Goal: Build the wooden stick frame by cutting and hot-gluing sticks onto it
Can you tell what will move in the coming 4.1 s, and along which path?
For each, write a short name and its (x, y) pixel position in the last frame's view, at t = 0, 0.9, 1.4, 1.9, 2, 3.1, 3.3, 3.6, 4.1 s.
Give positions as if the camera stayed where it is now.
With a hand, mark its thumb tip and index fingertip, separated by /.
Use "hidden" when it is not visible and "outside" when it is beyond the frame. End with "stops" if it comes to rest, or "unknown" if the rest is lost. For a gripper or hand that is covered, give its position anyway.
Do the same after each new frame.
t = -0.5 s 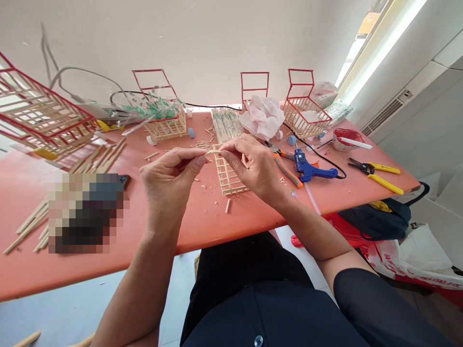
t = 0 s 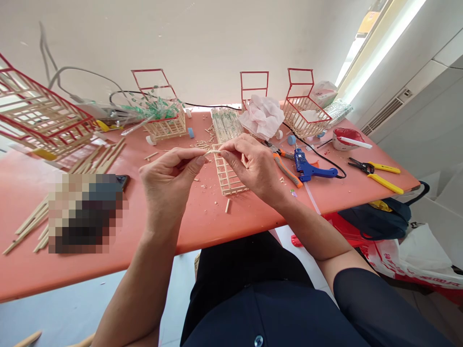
left hand: (205, 158)/(206, 152) (206, 157)/(206, 151) (206, 157)/(206, 151) (205, 158)/(207, 152) (205, 158)/(206, 152) (214, 160)/(209, 160) stops

